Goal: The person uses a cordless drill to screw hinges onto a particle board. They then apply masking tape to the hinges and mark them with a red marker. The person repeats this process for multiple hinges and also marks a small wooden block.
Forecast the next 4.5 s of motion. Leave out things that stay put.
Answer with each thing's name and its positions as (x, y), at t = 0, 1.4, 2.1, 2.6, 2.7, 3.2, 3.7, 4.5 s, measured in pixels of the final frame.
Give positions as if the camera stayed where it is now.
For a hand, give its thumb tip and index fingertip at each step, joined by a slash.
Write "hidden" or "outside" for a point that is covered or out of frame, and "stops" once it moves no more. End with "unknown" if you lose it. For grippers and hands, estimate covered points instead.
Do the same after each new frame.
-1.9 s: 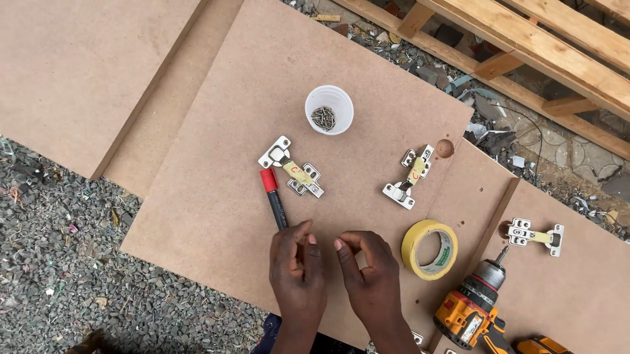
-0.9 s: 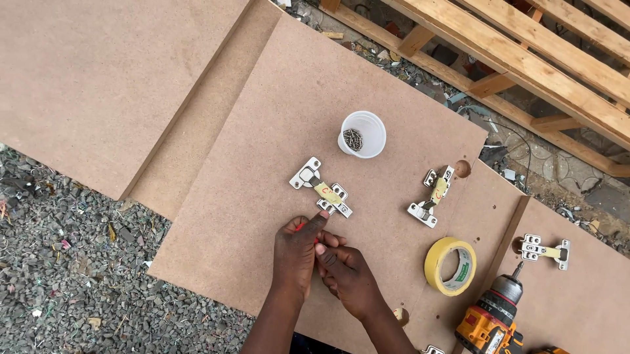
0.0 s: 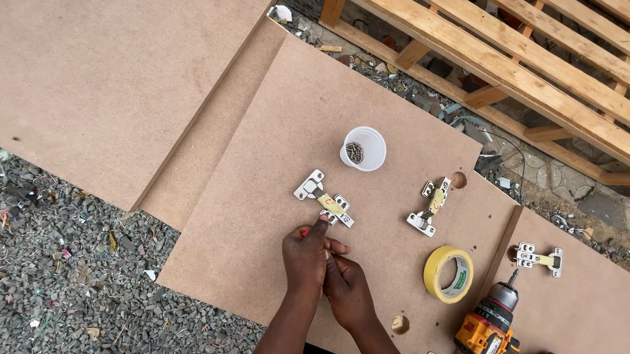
black marker with red end: (327, 255) (328, 264) (326, 264) (324, 263) (328, 267) (328, 263) (330, 278) (391, 275)
left hand: (322, 218)/(325, 238) (323, 229)/(327, 236) (326, 233)/(324, 243) (321, 229)/(327, 235) (321, 228)/(329, 232) (321, 229)/(327, 233) (319, 228)/(317, 240) (322, 222)/(324, 238)
right hand: (326, 256)/(321, 284) (321, 265)/(324, 286) (323, 267)/(319, 282) (324, 267)/(324, 281) (324, 274)/(327, 273) (328, 264)/(322, 281) (337, 258)/(332, 289) (380, 272)/(374, 283)

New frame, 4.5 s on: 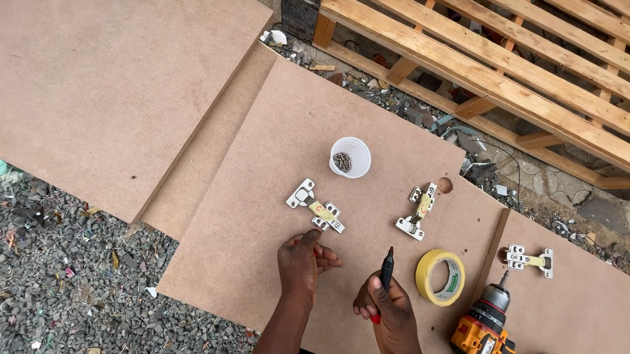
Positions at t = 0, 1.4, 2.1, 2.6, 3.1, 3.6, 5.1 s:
black marker with red end: (385, 280) (431, 281) (593, 305) (604, 296) (582, 268) (569, 264) (577, 266)
metal cabinet hinge: (530, 260) (530, 260) (540, 263) (528, 249) stops
left hand: (315, 231)/(318, 246) (368, 255)/(370, 277) (530, 269)/(532, 253) (525, 256)/(516, 242) (530, 258)/(522, 244) (523, 253)/(524, 243) (522, 254)/(519, 247)
right hand: (374, 279)/(370, 289) (434, 299)/(442, 291) (592, 297)/(591, 288) (583, 282)/(576, 274) (558, 260)/(554, 252) (543, 254)/(542, 249) (553, 254)/(549, 253)

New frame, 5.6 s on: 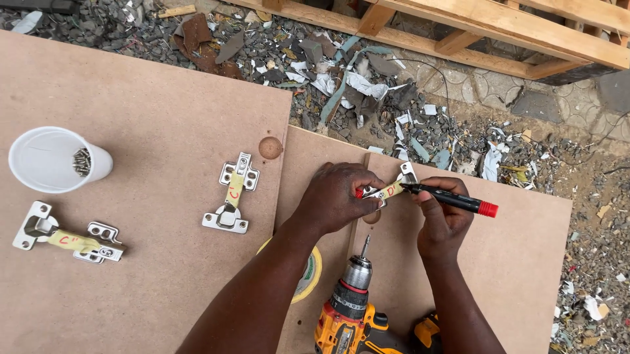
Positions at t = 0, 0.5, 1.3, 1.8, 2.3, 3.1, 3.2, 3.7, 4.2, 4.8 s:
black marker with red end: (451, 199) (422, 311) (399, 339) outside outside outside outside outside outside outside
red marker cap: (359, 193) (310, 252) outside outside (143, 344) outside outside outside (20, 328) (20, 328)
metal cabinet hinge: outside outside outside outside (188, 289) (169, 319) stops
roll of yellow masking tape: (297, 269) (297, 269) (297, 269) (297, 269) (297, 269) (297, 269) (297, 269) (297, 269) (281, 289) outside
left hand: (377, 202)/(380, 190) (336, 231)/(344, 227) outside/(323, 332) outside (181, 317)/(173, 294) outside/(140, 335) outside/(143, 348) (81, 348)/(87, 322) outside outside
right hand: (423, 193)/(425, 185) (393, 301)/(412, 266) (380, 339)/(397, 304) (379, 341)/(430, 329) outside/(257, 330) outside outside outside (277, 316)/(291, 302) outside

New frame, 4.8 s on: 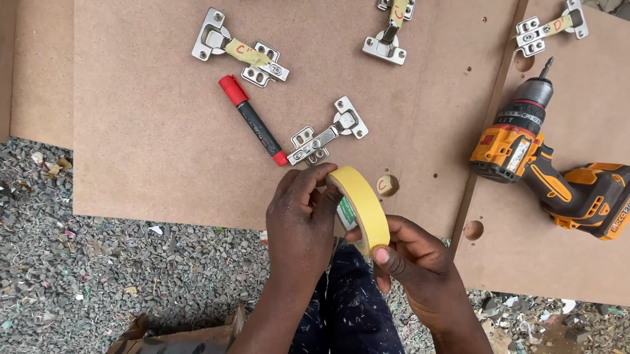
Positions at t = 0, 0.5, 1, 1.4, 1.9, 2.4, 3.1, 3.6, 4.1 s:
roll of yellow masking tape: (357, 209) (371, 194) (388, 226) (385, 233) (386, 239) (365, 221) (355, 223) (353, 217) (353, 231)
piece of yellow masking tape: hidden hidden hidden hidden hidden hidden (415, 239) (401, 242) (408, 256)
left hand: (336, 192)/(333, 171) (373, 234)/(384, 208) (377, 273)/(374, 252) (372, 268)/(378, 264) (390, 280)/(377, 263) (400, 273)/(381, 251) (383, 254)/(379, 246) (389, 255)/(382, 240) (371, 244)/(355, 271)
right hand: (375, 250)/(365, 221) (384, 241)/(384, 211) (395, 262)/(394, 250) (399, 254)/(395, 250) (427, 245)/(424, 226) (411, 241)/(418, 233) (407, 254)/(435, 236) (395, 255)/(401, 241) (387, 253)/(396, 252)

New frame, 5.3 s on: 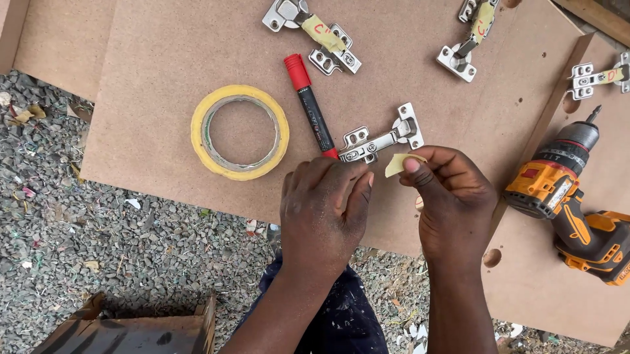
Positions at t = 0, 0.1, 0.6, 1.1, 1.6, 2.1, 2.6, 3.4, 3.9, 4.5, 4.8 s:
black marker with red end: (314, 115) (314, 115) (314, 115) (314, 115) (314, 115) (314, 115) (314, 115) (314, 115) (314, 115) (314, 115) (290, 96)
red marker cap: (297, 72) (297, 72) (297, 72) (297, 72) (297, 72) (297, 72) (297, 72) (297, 72) (297, 72) (297, 72) (274, 64)
metal cabinet hinge: (381, 142) (381, 142) (374, 136) (378, 136) (377, 133) (377, 130) (377, 122) (378, 123) (373, 126) (405, 117) (405, 117)
piece of yellow masking tape: (401, 163) (397, 152) (378, 141) (385, 141) (382, 137) (383, 129) (384, 123) (384, 125) (378, 127) (379, 124) (379, 122)
left hand: (369, 181)/(363, 171) (361, 169)/(358, 150) (367, 148)/(359, 139) (370, 148)/(363, 137) (376, 157)/(369, 139) (379, 144)/(368, 133) (371, 140)/(368, 129) (379, 139)/(368, 123) (376, 133)/(360, 119) (336, 147)/(332, 149) (318, 148)/(318, 143)
right hand: (409, 166)/(414, 155) (404, 153)/(410, 143) (383, 135)/(387, 135) (388, 137)/(391, 137) (381, 134)/(384, 133) (392, 130)/(408, 133) (392, 132)/(393, 114) (391, 113)/(388, 93) (383, 127)/(378, 107) (308, 116)/(322, 107) (309, 111)/(316, 107)

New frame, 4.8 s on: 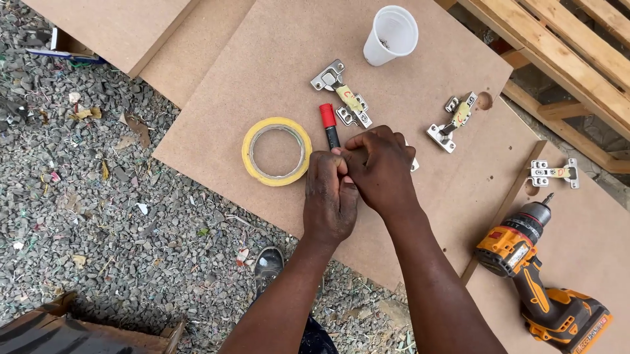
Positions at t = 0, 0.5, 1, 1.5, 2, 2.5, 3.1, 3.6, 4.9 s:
black marker with red end: (333, 139) (373, 190) (363, 220) (482, 204) (452, 191) (448, 184) (450, 182) (451, 177) (454, 176)
red marker cap: (327, 115) (382, 154) (337, 166) (356, 166) (373, 165) hidden hidden (370, 167) (371, 166)
metal cabinet hinge: (411, 160) (411, 160) (411, 160) (397, 165) (407, 164) (406, 162) stops
left hand: (347, 178)/(347, 175) (343, 166)/(357, 170) (327, 154)/(339, 182) (387, 168)/(380, 155) (401, 175)/(390, 163) stops
right hand: (342, 154)/(348, 153) (377, 205)/(371, 198) (384, 223)/(357, 237) (492, 203)/(478, 181) (419, 184)/(426, 175) (413, 180)/(420, 175) (417, 175)/(423, 172) (421, 172)/(426, 170) (423, 172)/(426, 168)

